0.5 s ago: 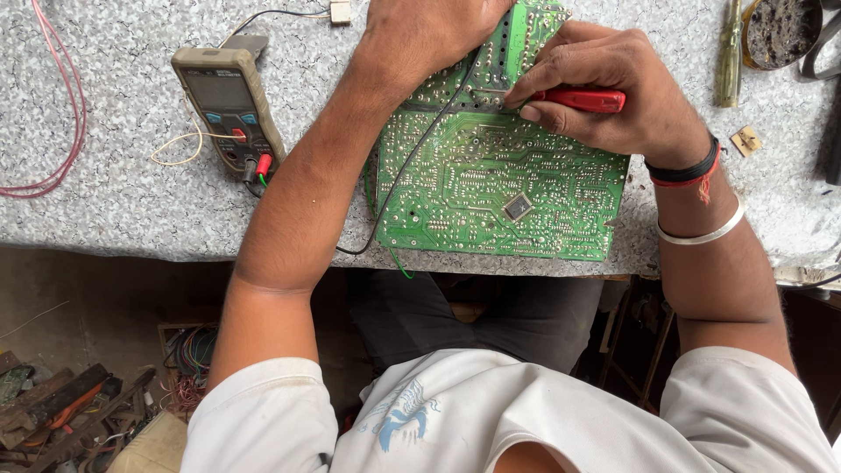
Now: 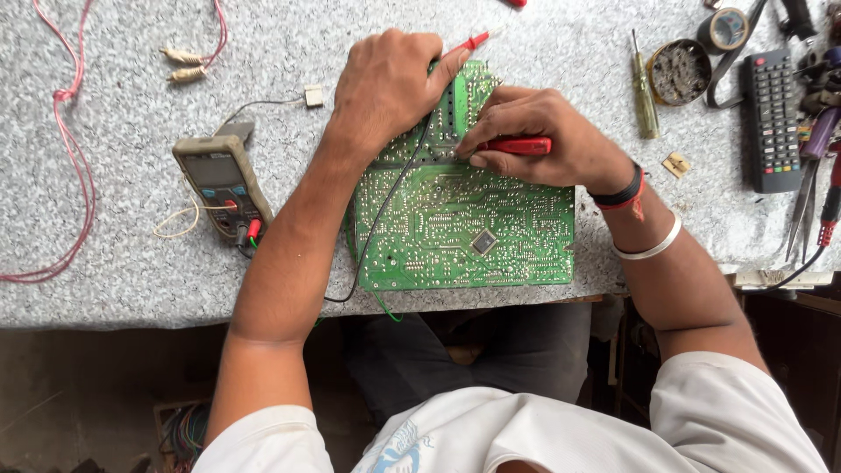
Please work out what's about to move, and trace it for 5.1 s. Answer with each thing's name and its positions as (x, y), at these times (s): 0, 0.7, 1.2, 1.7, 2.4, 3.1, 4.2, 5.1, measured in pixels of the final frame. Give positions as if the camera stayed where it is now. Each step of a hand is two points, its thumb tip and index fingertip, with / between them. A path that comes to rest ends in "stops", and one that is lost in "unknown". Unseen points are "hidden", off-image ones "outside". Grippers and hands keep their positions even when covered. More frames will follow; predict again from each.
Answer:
green circuit board: (465, 192) (463, 189) (479, 173) (462, 179) (442, 189) (446, 197) stops
red-handled screwdriver: (510, 146) (536, 102) (545, 53) (534, 47) (516, 57) (505, 59) (511, 62) (516, 52)
left hand: (468, 52)/(426, 72) (468, 52)/(424, 76) (476, 46)/(438, 68) (462, 46)/(425, 63) (447, 56)/(403, 73) (454, 92)/(448, 74) (460, 93)/(455, 78) (462, 84)/(442, 73)
right hand: (475, 167)/(465, 151) (497, 122)/(486, 114) (531, 44)/(508, 43) (502, 53)/(488, 63) (481, 76)/(465, 82) (471, 76)/(457, 81) (480, 75)/(465, 82) (483, 57)/(467, 58)

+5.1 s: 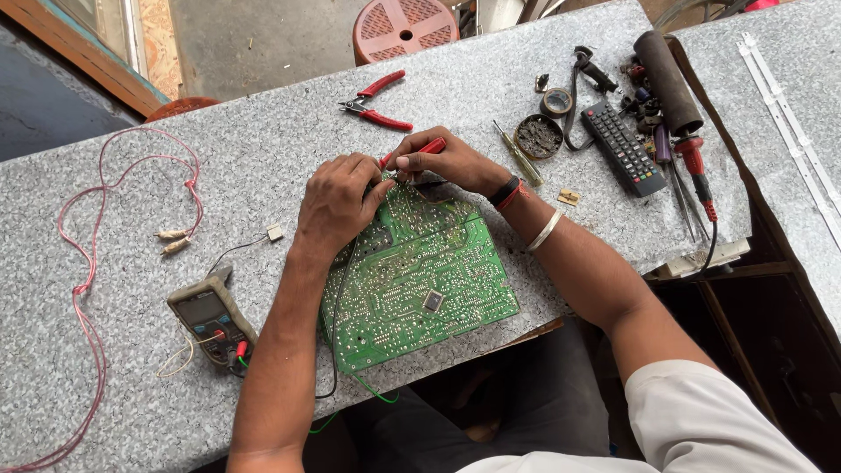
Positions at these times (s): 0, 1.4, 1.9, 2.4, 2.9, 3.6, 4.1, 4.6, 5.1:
right hand: (400, 163)/(392, 167) (394, 165)/(387, 170) (384, 168)/(379, 177) (383, 168)/(378, 176) (386, 167)/(381, 174) (393, 163)/(386, 169) (394, 162)/(388, 168) (402, 157)/(397, 166) (402, 161)/(396, 167)

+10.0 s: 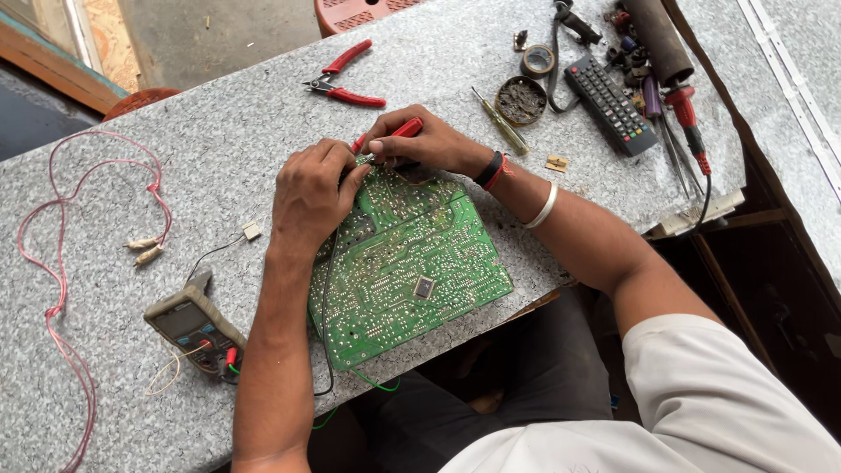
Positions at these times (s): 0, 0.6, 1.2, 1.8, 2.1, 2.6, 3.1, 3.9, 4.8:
green circuit board: (402, 263) (400, 264) (404, 259) (405, 247) (394, 252) (383, 262) (358, 267) (405, 276) (415, 264)
red-handled screwdriver: (401, 134) (398, 137) (401, 138) (407, 136) (400, 134) (388, 139) (375, 142) (392, 137) (410, 131)
red multimeter probe: (357, 145) (356, 146) (360, 142) (361, 141) (354, 142) (348, 144) (337, 146) (352, 147) (361, 142)
left hand: (367, 169)/(348, 169) (363, 168)/(347, 163) (368, 164)/(352, 162) (374, 164)/(351, 162) (368, 163)/(343, 167) (355, 169)/(329, 176) (334, 173)/(312, 183) (369, 176)/(354, 180) (387, 172)/(361, 182)
right hand: (372, 147)/(369, 154) (368, 148)/(365, 155) (374, 149)/(374, 157) (382, 146)/(381, 153) (370, 148)/(373, 156) (359, 156)/(364, 167) (346, 162)/(340, 165) (366, 155)/(376, 169) (386, 144)/(385, 159)

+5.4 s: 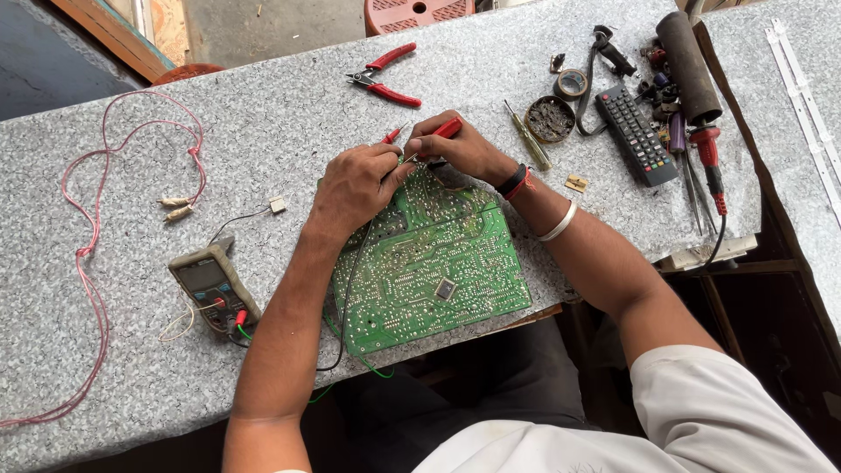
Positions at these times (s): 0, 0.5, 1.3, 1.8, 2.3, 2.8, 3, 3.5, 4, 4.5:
green circuit board: (426, 261) (426, 262) (427, 263) (424, 262) (416, 269) stops
red-handled screwdriver: (440, 134) (440, 135) (441, 136) (440, 136) (429, 137) stops
left hand: (413, 170)/(386, 178) (414, 171)/(386, 178) (413, 171)/(387, 178) (412, 171)/(385, 179) (401, 171)/(383, 173) stops
right hand: (414, 144)/(412, 159) (415, 145)/(413, 158) (414, 145)/(412, 159) (412, 146)/(410, 161) (403, 150)/(402, 165) (393, 152)/(392, 166) (391, 153)/(390, 166) (392, 153)/(392, 166) (391, 152)/(389, 166) (395, 153)/(397, 166)

